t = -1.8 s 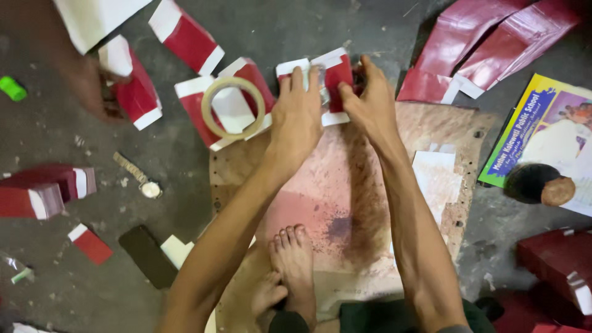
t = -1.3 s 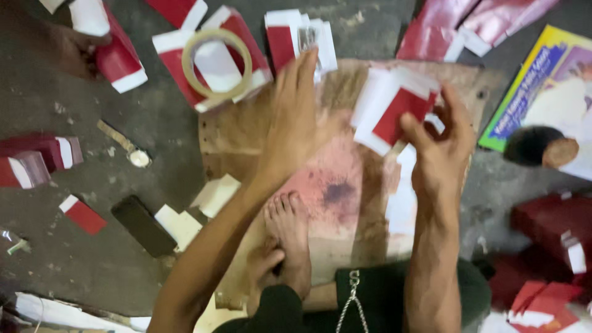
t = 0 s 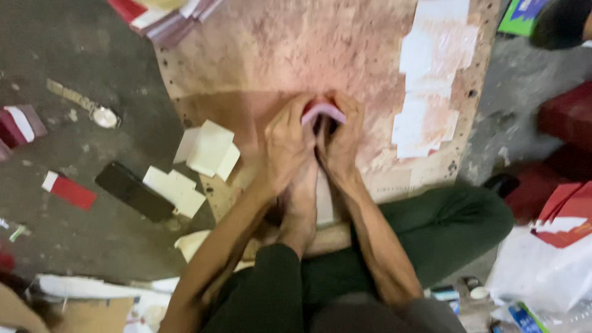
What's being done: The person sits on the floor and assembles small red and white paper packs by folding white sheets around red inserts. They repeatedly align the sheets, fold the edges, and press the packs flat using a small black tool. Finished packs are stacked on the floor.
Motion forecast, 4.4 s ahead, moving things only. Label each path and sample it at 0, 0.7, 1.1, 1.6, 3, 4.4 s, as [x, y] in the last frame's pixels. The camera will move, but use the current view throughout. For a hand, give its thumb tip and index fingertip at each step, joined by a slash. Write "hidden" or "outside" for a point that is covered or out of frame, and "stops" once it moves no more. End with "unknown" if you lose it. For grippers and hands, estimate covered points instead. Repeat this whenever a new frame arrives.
stack of red and white paper blanks: [323, 111] [350, 148] [361, 149] [384, 128] [405, 122] [406, 107]
left hand: [310, 113]/[309, 91] [329, 143]/[327, 133] [341, 157]/[324, 138] [339, 146]/[314, 135] [344, 155]/[364, 129] [351, 149]/[375, 127]
right hand: [328, 111]/[335, 98] [357, 145]/[355, 135] [348, 155]/[345, 158] [362, 138]/[369, 136] [366, 136]/[410, 118] [368, 139]/[419, 112]

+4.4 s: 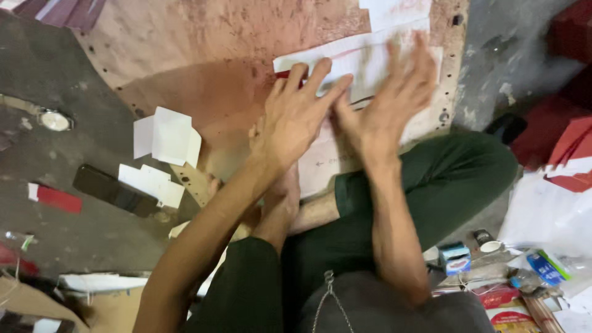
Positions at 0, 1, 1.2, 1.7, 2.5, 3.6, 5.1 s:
stack of red and white paper blanks: [340, 69] [337, 81] [332, 80] [328, 80] [314, 79] [337, 83] [331, 68]
black round tool with wooden handle: hidden outside outside [407, 86] [342, 51] [356, 102] [375, 79]
left hand: [322, 116]/[345, 85] [325, 121]/[328, 98] [325, 116]/[327, 94] [327, 118]/[309, 62] [304, 123]/[298, 66] [315, 127]/[313, 71] [315, 121]/[339, 93]
right hand: [344, 99]/[399, 55] outside outside [391, 92]/[423, 58] [339, 89]/[360, 56] [352, 124]/[379, 96] [370, 96]/[395, 69]

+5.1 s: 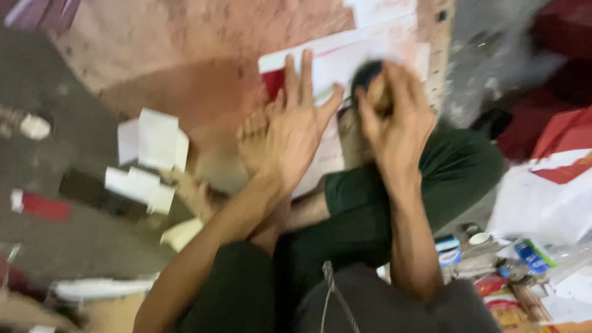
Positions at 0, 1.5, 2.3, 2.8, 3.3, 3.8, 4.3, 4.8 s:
stack of red and white paper blanks: [331, 72] [323, 80] [330, 88] [336, 96] [333, 105] [346, 99] [342, 93] [281, 152]
black round tool with wooden handle: [375, 87] [341, 93] [389, 100] [485, 64] hidden hidden hidden outside
left hand: [313, 125]/[339, 98] [307, 120]/[305, 58] [315, 123]/[343, 98] [323, 127]/[325, 92] [315, 112]/[341, 57] [324, 99]/[344, 64] [317, 100]/[337, 48] [271, 167]/[275, 114]
right hand: [370, 102]/[396, 76] [334, 91]/[359, 61] [379, 99]/[416, 75] [450, 71]/[483, 64] [379, 133]/[376, 85] [356, 153]/[397, 125] [333, 163]/[350, 145] [303, 163]/[301, 146]

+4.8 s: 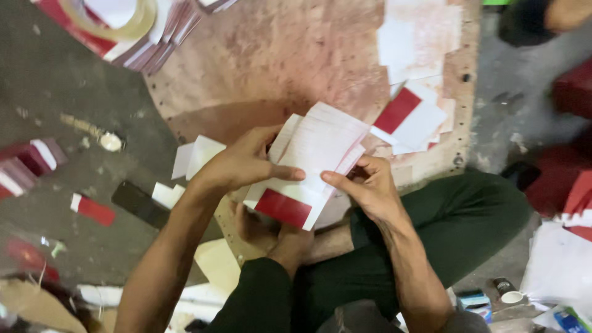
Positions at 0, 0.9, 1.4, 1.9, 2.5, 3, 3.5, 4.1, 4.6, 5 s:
stack of red and white paper blanks: [307, 165] [316, 155] [289, 157] [285, 147] [312, 147] [307, 150] [310, 141] [301, 120] [302, 140] [304, 128]
single red and white paper blank: [408, 117] [408, 117] [408, 117] [321, 156] hidden hidden hidden hidden hidden hidden
left hand: [299, 176]/[303, 132] [294, 199]/[287, 164] [281, 179]/[270, 152] [276, 166]/[265, 140] [296, 160]/[288, 131] [290, 146]/[283, 120] [291, 149]/[287, 128] [289, 149]/[284, 129] [285, 149]/[281, 124] [289, 149]/[284, 129]
right hand: [326, 175]/[325, 161] [315, 170]/[321, 164] [320, 168]/[338, 153] [336, 168]/[350, 148] [340, 153]/[338, 137] [341, 156]/[335, 143] [340, 147]/[332, 139] [341, 148]/[342, 132] [341, 145]/[332, 133] [339, 151]/[340, 137]

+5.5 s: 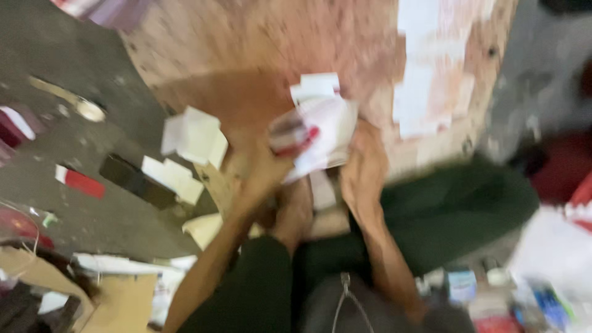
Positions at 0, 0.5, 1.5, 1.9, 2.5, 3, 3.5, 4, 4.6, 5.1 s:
stack of red and white paper blanks: [313, 136] [323, 144] [312, 127] [267, 103] [302, 131] [282, 136] [308, 104] [312, 116] [313, 108] [295, 81]
left hand: [294, 143]/[293, 120] [301, 143]/[298, 116] [295, 153]/[290, 126] [266, 137]/[260, 115] [290, 146]/[283, 126] [264, 150]/[261, 123] [300, 142]/[291, 121] [308, 148]/[297, 126] [301, 149]/[291, 121] [309, 156]/[297, 127]
right hand: [353, 150]/[349, 133] [354, 148]/[348, 137] [350, 142]/[351, 128] [345, 147]/[361, 132] [334, 152]/[340, 131] [331, 196]/[340, 174] [358, 158]/[361, 149] [347, 155]/[350, 142] [349, 150]/[346, 137] [346, 141]/[345, 125]

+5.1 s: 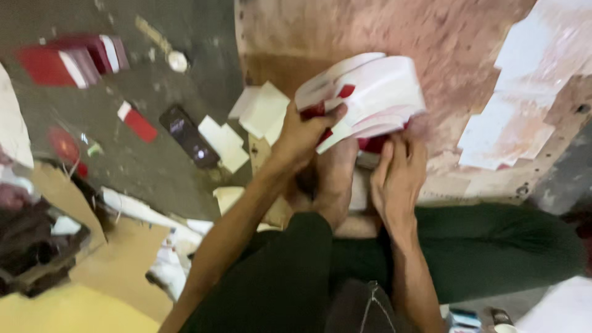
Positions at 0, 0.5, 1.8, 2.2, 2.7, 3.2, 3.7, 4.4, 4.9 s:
stack of red and white paper blanks: [363, 95] [357, 118] [361, 144] [355, 109] [351, 123] [347, 110] [349, 99] [344, 112] [345, 117]
left hand: [356, 168]/[352, 138] [353, 171]/[345, 140] [348, 166]/[344, 137] [344, 169]/[342, 140] [342, 173]/[342, 142] [339, 178]/[340, 150] [338, 172]/[338, 138] [346, 170]/[337, 148] [346, 170]/[343, 145]
right hand: [402, 161]/[402, 146] [400, 172]/[395, 160] [400, 158]/[404, 139] [392, 167]/[395, 152] [387, 176]/[390, 160] [390, 171]/[393, 156] [389, 163]/[393, 152] [387, 172]/[392, 155] [384, 174]/[388, 158]

